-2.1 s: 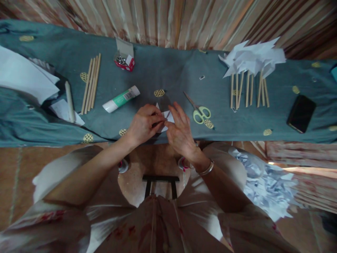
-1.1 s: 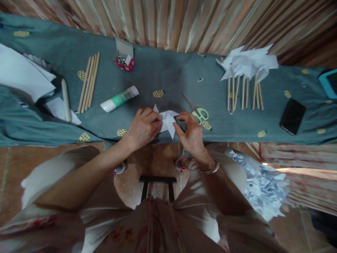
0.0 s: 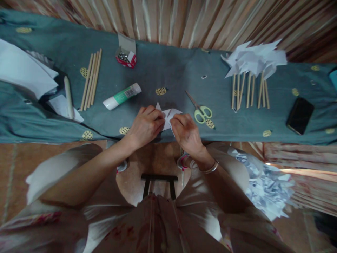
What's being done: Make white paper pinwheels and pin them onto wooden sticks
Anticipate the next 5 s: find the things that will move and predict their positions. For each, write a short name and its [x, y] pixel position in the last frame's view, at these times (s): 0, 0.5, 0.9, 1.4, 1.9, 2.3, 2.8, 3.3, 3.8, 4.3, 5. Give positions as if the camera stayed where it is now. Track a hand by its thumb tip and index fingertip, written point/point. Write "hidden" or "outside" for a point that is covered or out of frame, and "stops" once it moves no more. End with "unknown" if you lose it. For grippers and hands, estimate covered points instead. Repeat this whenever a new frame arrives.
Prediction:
right hand: [172, 123]/[167, 125] [172, 125]/[163, 122] [174, 124]/[164, 121] [173, 124]/[164, 122] [171, 124]/[164, 122] [171, 123]/[165, 123] [171, 124]/[165, 123] [173, 126]/[165, 122] [176, 126]/[171, 117] [176, 119]/[176, 114] [182, 122]/[175, 114]

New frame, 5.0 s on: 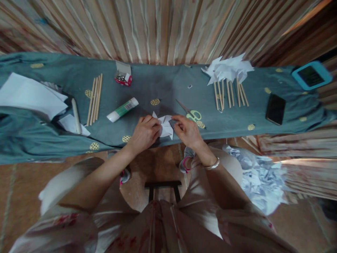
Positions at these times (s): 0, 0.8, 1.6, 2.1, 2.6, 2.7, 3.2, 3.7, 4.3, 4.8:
white paper pinwheel: [163, 125] [162, 125] [162, 125] [162, 125] [162, 125] [162, 125] [160, 124] [158, 123] [159, 121] [157, 119]
left hand: [160, 130]/[162, 131] [161, 130]/[162, 130] [161, 130]/[162, 130] [161, 129]/[162, 129] [161, 130]/[162, 129] [161, 130]/[163, 129] [155, 127]/[155, 123] [150, 125]/[151, 117] [158, 122]/[155, 118] [155, 116]/[152, 116]
right hand: [176, 126]/[169, 120] [166, 126]/[164, 128] [164, 126]/[163, 128] [164, 127]/[163, 127] [163, 126]/[162, 126] [163, 126]/[161, 126] [164, 131]/[160, 128] [164, 129]/[160, 131] [165, 126]/[161, 127] [161, 127]/[156, 124]

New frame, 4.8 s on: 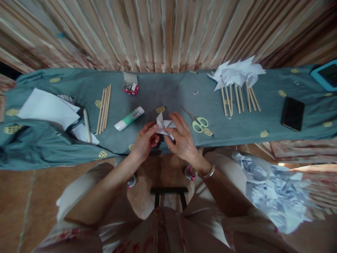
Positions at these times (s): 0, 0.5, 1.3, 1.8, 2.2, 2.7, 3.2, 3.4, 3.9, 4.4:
white paper pinwheel: [163, 127] [158, 126] [159, 127] [155, 118] [153, 118] stops
left hand: [161, 126]/[158, 125] [160, 127]/[155, 121] [161, 127]/[154, 120] [155, 119]/[148, 111] [153, 118]/[146, 109] [153, 118]/[145, 108] [154, 119]/[146, 109] [155, 119]/[146, 108] [154, 119]/[145, 109] [154, 122]/[147, 111]
right hand: [167, 136]/[162, 132] [162, 140]/[158, 129] [161, 142]/[158, 130] [166, 122]/[170, 109] [154, 120]/[161, 109] [154, 119]/[159, 109] [154, 119]/[159, 110] [154, 119]/[159, 111] [153, 120]/[157, 112] [152, 122]/[157, 113]

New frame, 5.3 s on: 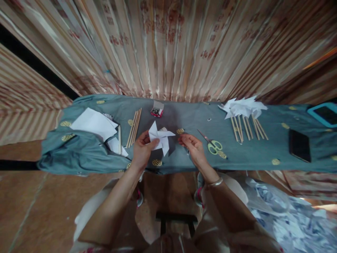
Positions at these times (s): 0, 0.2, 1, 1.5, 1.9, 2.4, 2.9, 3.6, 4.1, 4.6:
white paper pinwheel: [160, 137] [156, 138] [155, 138] [155, 136] [155, 137] [154, 136] [153, 137] [150, 132] [157, 131] [163, 130]
left hand: [161, 140]/[155, 131] [157, 140]/[151, 132] [156, 139]/[150, 132] [155, 138]/[150, 131] [154, 138]/[150, 131] [154, 138]/[149, 131] [153, 138]/[148, 131] [150, 134]/[145, 128] [159, 133]/[154, 127] [165, 130]/[160, 125]
right hand: [182, 138]/[181, 137] [177, 137]/[178, 136] [156, 111]/[155, 111] [155, 112]/[154, 112] [155, 111]/[155, 112] [156, 111]/[154, 112] [157, 108]/[155, 111] [171, 117]/[169, 119] [185, 140]/[181, 140] [185, 136]/[184, 136]

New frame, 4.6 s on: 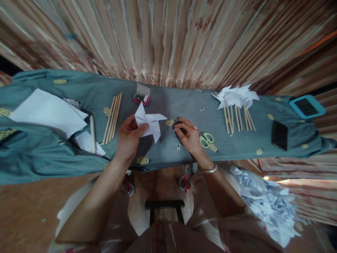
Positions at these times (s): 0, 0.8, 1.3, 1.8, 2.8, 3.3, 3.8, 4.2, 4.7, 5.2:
white paper pinwheel: [148, 123] [152, 123] [154, 125] [156, 125] [168, 130] stops
small metal thumbtack: [173, 129] [173, 138] [171, 139] [173, 138] [169, 133] stops
left hand: [151, 124]/[144, 117] [153, 125]/[147, 116] [156, 126]/[149, 118] [158, 127]/[152, 118] [170, 133]/[163, 122] stops
right hand: [176, 129]/[174, 128] [173, 140]/[172, 141] [172, 139]/[172, 139] [175, 139]/[173, 141] [171, 135]/[172, 136] stops

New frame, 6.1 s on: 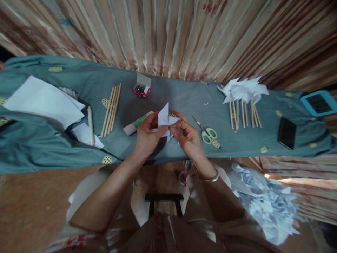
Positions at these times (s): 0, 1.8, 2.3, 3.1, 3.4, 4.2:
left hand: [169, 127]/[164, 115] [171, 126]/[163, 117] [171, 128]/[164, 121] [172, 129]/[165, 123] [172, 128]/[165, 122] [172, 128]/[164, 118]
right hand: [170, 128]/[171, 132] [169, 126]/[173, 118] [169, 129]/[172, 124] stops

